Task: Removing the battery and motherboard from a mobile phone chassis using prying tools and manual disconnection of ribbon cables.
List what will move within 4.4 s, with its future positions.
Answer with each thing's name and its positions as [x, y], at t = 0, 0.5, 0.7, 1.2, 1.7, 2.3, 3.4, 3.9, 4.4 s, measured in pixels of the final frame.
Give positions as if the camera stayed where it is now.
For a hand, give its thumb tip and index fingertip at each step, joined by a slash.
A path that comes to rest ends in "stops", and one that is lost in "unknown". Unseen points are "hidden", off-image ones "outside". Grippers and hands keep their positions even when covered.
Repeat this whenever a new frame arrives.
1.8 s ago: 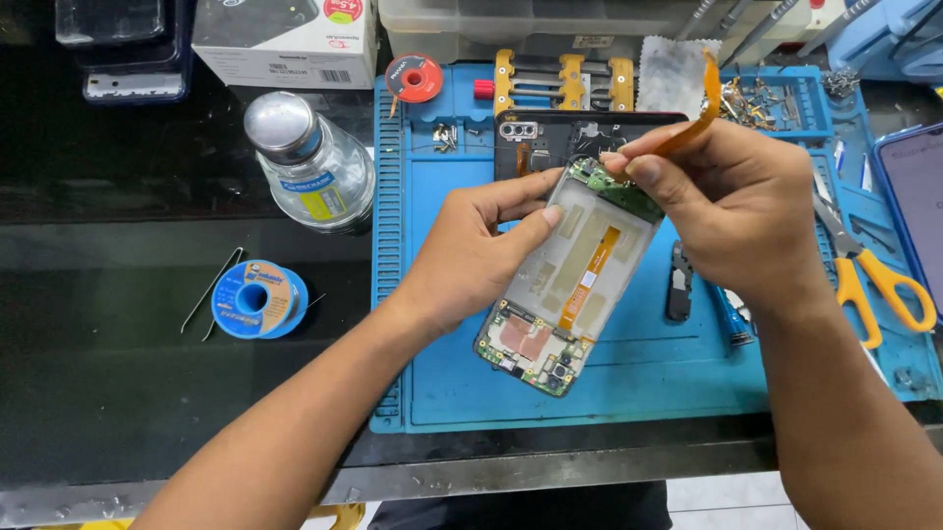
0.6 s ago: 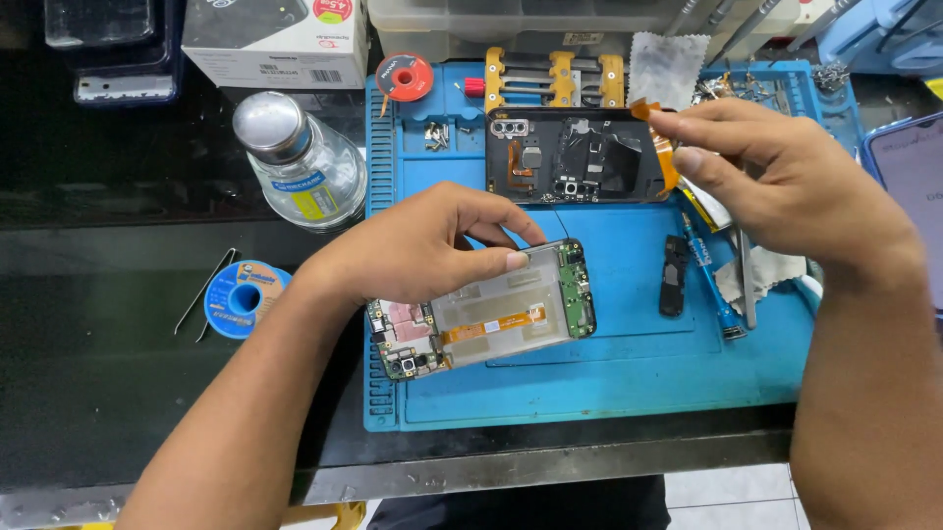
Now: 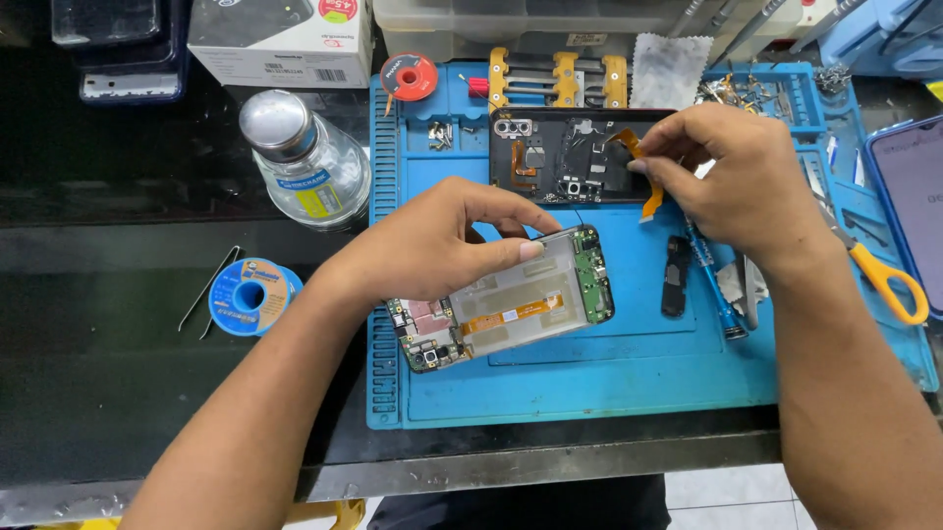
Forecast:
phone chassis with black screen: [501, 300] [504, 299] [502, 297] [496, 287] [500, 292] [515, 293] [535, 301] [525, 299] [525, 299]
loose orange ribbon cable: [645, 169] [719, 170] stops
small green charging board with antenna wire: [592, 275] [593, 275] [587, 272] [578, 243] [586, 261] [610, 233] [594, 176] [600, 144] [625, 105]
motherboard with copper shield: [427, 331] [428, 328] [428, 326] [432, 321] [433, 323] [453, 341] hidden [464, 301] [464, 301]
left hand: [536, 248]/[559, 238] [543, 251]/[549, 232] [538, 249]/[544, 236] [528, 231]/[532, 225] [533, 234]/[539, 227] [532, 258]/[560, 239] [586, 253]/[567, 183] [547, 144]/[555, 149] [569, 97]/[570, 107]
right hand: [642, 166]/[647, 150] [602, 241]/[578, 181] [591, 242]/[569, 207] [564, 268]/[554, 189] [559, 228]/[557, 209] [606, 183]/[608, 187] [634, 161]/[623, 147] [621, 135]/[605, 125] [638, 109]/[626, 93]

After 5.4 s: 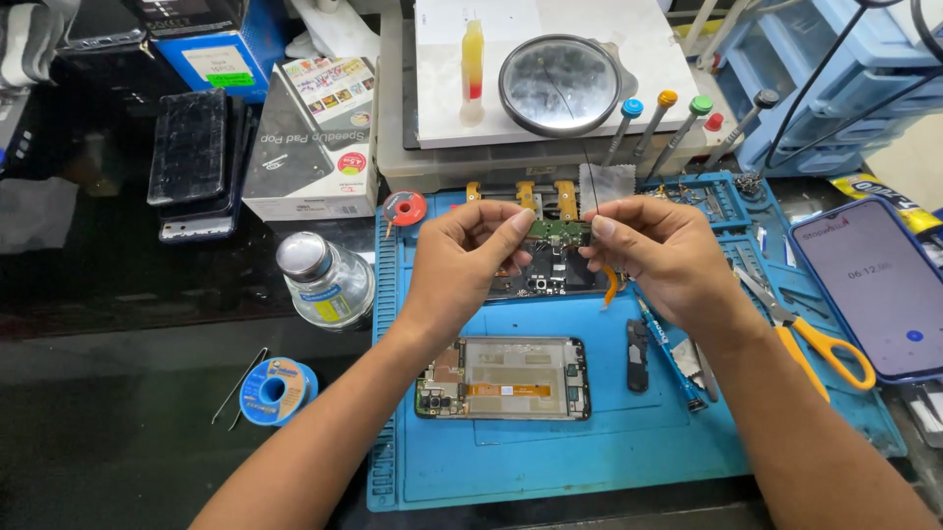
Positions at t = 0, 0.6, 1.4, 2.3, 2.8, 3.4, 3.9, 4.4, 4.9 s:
phone chassis with black screen: [502, 378] [502, 378] [502, 378] [495, 377] [509, 378] [533, 261] [545, 292] [551, 268] [563, 262]
small green charging board with antenna wire: [558, 231] [565, 257] [608, 272] [594, 277] stops
motherboard with copper shield: [441, 378] [441, 378] [441, 378] [441, 378] [445, 364] [512, 202] [542, 233] [553, 233] [560, 233]
left hand: [528, 218]/[530, 217] [545, 256]/[550, 250] [513, 218]/[521, 222] [499, 198]/[509, 202] [486, 186]/[494, 192] [474, 183]/[520, 193] [514, 209]/[547, 244] [557, 264]/[569, 223] [558, 264]/[569, 234]
right hand: [600, 225]/[588, 217] [593, 248]/[583, 243] [634, 242]/[626, 245] [519, 426]/[488, 333] [521, 353]/[506, 346] [559, 268]/[553, 240] [565, 251]/[574, 208] [583, 257]/[612, 202] [623, 236]/[651, 212]

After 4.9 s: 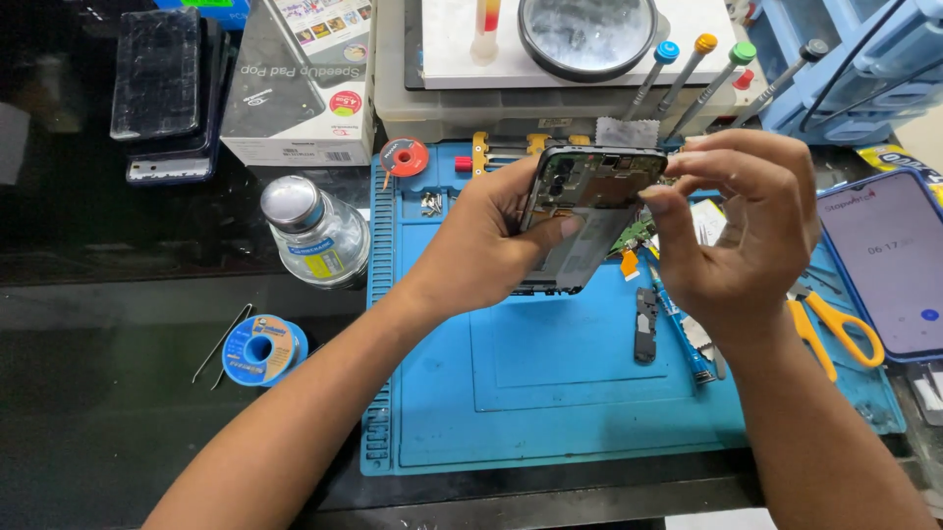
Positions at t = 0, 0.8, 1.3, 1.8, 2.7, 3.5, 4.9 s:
phone chassis with black screen: [585, 219] [567, 236] [567, 236] [562, 240] [558, 258] [472, 159] [546, 216]
motherboard with copper shield: [600, 180] [583, 181] [584, 184] [577, 182] [586, 185] [576, 230] hidden
left hand: [576, 222]/[591, 189] [570, 227]/[583, 188] [572, 226]/[584, 189] [566, 224]/[575, 189] [572, 233]/[578, 195] [480, 139]/[480, 94] [553, 205]/[561, 156]
right hand: [657, 191]/[692, 165] [639, 168]/[641, 165] [646, 171]/[644, 168] [625, 188]/[635, 170] [632, 186]/[628, 172] [597, 215]/[589, 218] [600, 218]/[593, 181]

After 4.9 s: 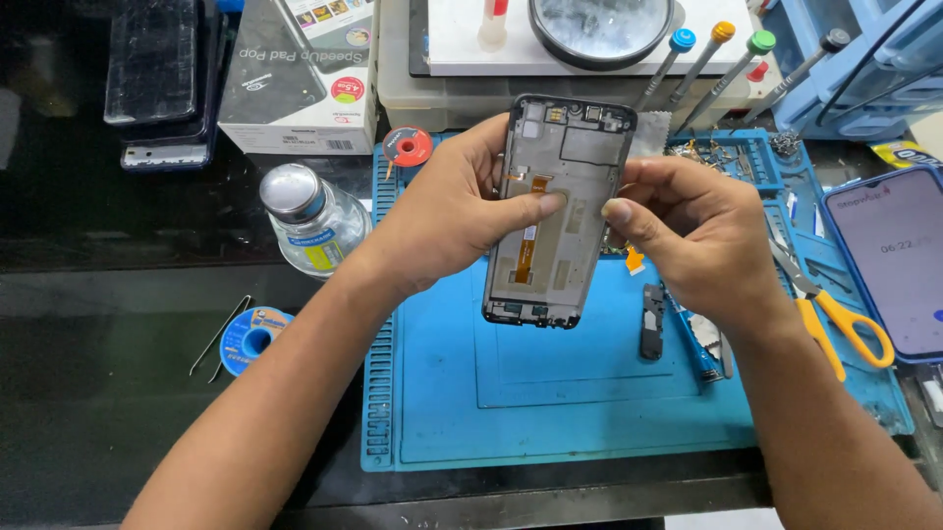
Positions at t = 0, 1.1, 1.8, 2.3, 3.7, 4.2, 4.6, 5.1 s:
phone chassis with black screen: [557, 211] [551, 249] [545, 272] [551, 281] [537, 229] [573, 252] [571, 250] [545, 202]
left hand: [564, 199]/[573, 148] [561, 229]/[575, 187] [558, 254]/[582, 219] [564, 261]/[590, 221] [540, 211]/[549, 177] [574, 224]/[590, 193] [562, 188]/[579, 202] [510, 128]/[528, 158]
right hand: [611, 214]/[604, 175] [627, 180]/[640, 149] [607, 198]/[617, 174] [621, 186]/[626, 177] [625, 195]/[625, 180] [576, 224]/[575, 204] [576, 229]/[585, 215] [580, 236]/[585, 227]

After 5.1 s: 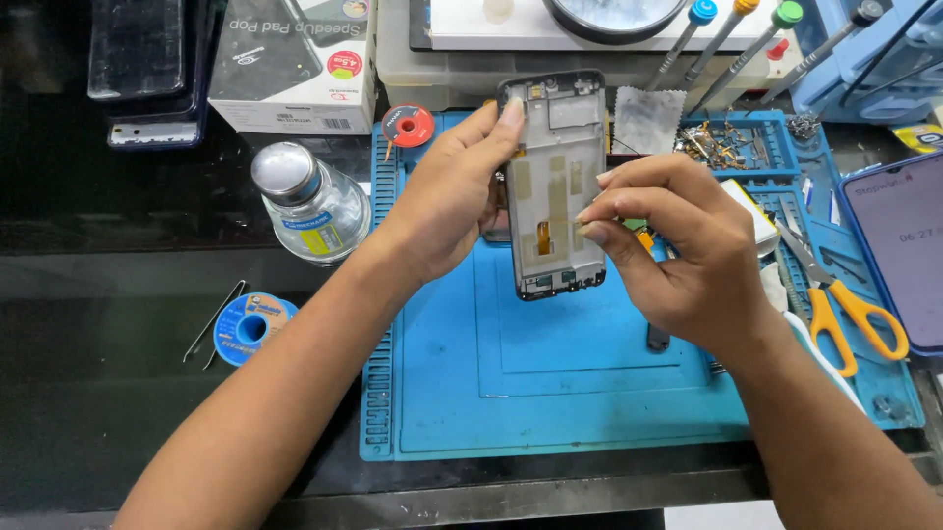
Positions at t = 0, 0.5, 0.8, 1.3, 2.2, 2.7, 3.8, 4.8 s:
phone chassis with black screen: [554, 185] [536, 161] [542, 147] [541, 132] [599, 186] [597, 224] [612, 137] [554, 133]
left hand: [519, 105]/[537, 138] [482, 79]/[524, 92] [470, 68]/[524, 70] [450, 51]/[503, 42] [592, 171]/[588, 136] [587, 156]/[593, 152] [605, 174]/[572, 167] [537, 106]/[513, 101]
right hand: [591, 221]/[597, 212] [599, 253]/[604, 245] [632, 201]/[639, 169] [625, 190]/[611, 140] [731, 141]/[657, 175] [703, 154]/[686, 223] [636, 178]/[648, 162] [708, 135]/[733, 145]

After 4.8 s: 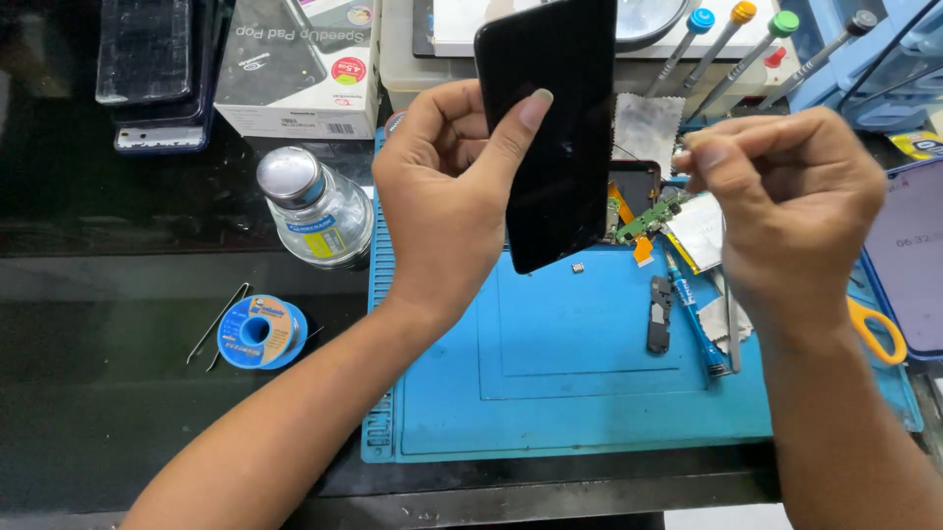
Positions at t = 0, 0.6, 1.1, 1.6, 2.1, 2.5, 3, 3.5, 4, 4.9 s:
phone chassis with black screen: [553, 132] [554, 153] [582, 161] [540, 206] [506, 213] [505, 208] [503, 217] stops
left hand: [536, 106]/[512, 102] [535, 102]/[525, 96] [573, 121]/[570, 102] [524, 169]/[540, 119] [546, 239]/[478, 100] [548, 270]/[453, 97] [543, 276]/[472, 105] [548, 273]/[493, 150] stops
right hand: [704, 136]/[728, 146] [811, 131]/[818, 148] [794, 153]/[809, 164] [805, 123]/[815, 127] [786, 129]/[800, 127] [796, 156]/[807, 144] [877, 210]/[879, 209] outside [822, 180]/[824, 175] [783, 232]/[773, 213]

